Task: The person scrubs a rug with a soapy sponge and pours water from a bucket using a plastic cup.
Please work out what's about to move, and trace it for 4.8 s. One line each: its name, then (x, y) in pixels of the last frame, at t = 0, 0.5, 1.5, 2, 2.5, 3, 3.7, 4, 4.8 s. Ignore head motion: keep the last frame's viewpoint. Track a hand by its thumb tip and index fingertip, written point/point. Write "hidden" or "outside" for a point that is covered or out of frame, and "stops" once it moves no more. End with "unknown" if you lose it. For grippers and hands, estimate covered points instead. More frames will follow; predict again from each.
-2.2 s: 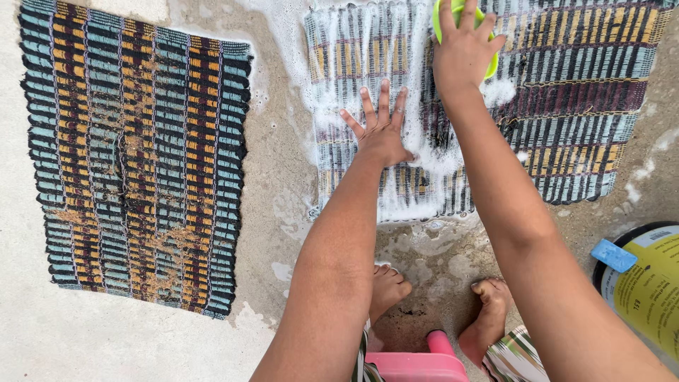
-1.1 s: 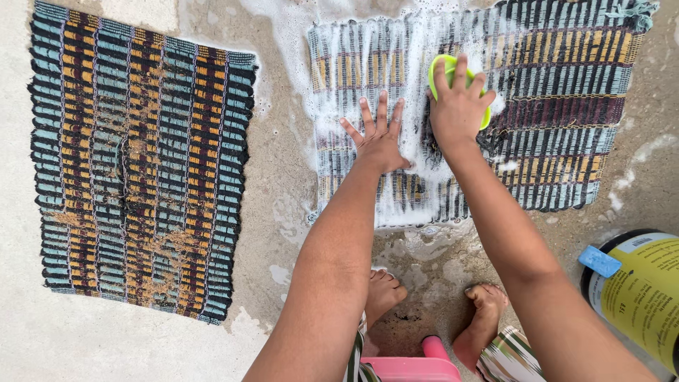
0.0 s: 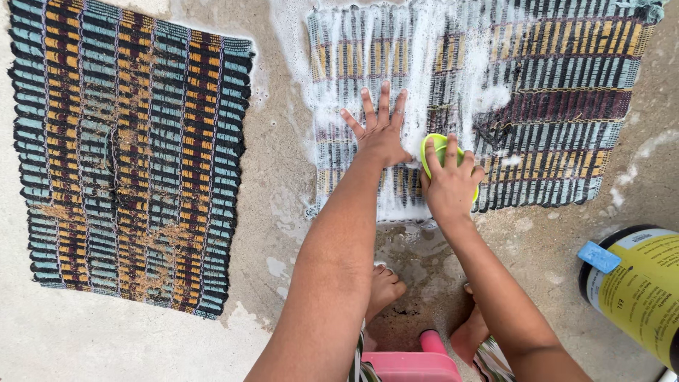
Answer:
lime green scrub brush: (450, 171) (467, 46) (461, 75) (463, 72) (453, 140) (478, 35) (469, 73) (484, 34) (478, 32)
right hand: (424, 163)/(430, 137) (441, 43)/(457, 15) (435, 69)/(451, 46) (425, 78)/(458, 41) (423, 126)/(445, 95) (447, 20)/(466, 3) (442, 66)/(462, 27) (451, 33)/outside (450, 21)/(468, 7)

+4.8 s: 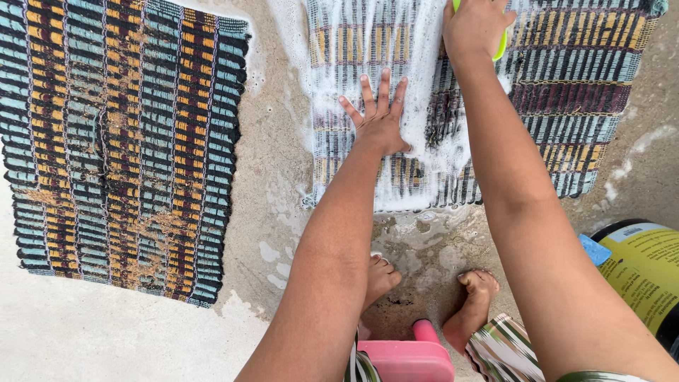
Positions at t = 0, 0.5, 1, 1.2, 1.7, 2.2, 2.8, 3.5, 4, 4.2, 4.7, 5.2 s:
lime green scrub brush: (478, 23) (442, 160) (476, 22) (462, 47) (447, 97) (459, 52) (460, 96) (455, 164) (484, 21) (456, 117) (463, 79) (456, 134)
right hand: (451, 11)/outside (415, 151)/(421, 117) (450, 13)/(459, 13) (433, 44)/(443, 15) (420, 94)/(433, 57) (429, 53)/(441, 15) (432, 88)/(447, 51) (427, 157)/(432, 123) (456, 6)/outside (429, 114)/(437, 76) (436, 70)/(451, 30) (430, 130)/(434, 95)

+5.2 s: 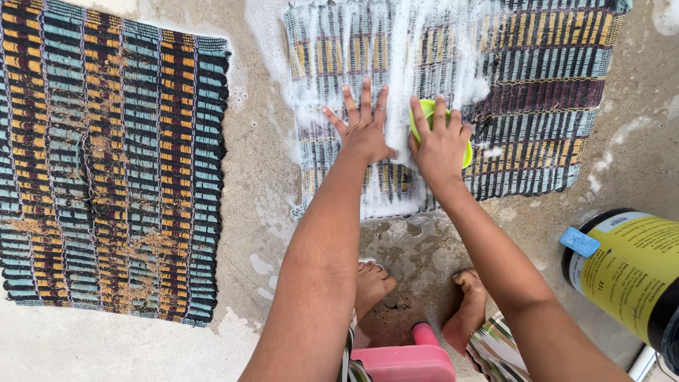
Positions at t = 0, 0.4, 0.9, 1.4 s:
lime green scrub brush: (440, 134) (457, 132) (450, 156) (486, 100)
right hand: (414, 132)/(416, 98) (430, 131)/(435, 97) (425, 151)/(431, 118) (457, 98)/(467, 62)

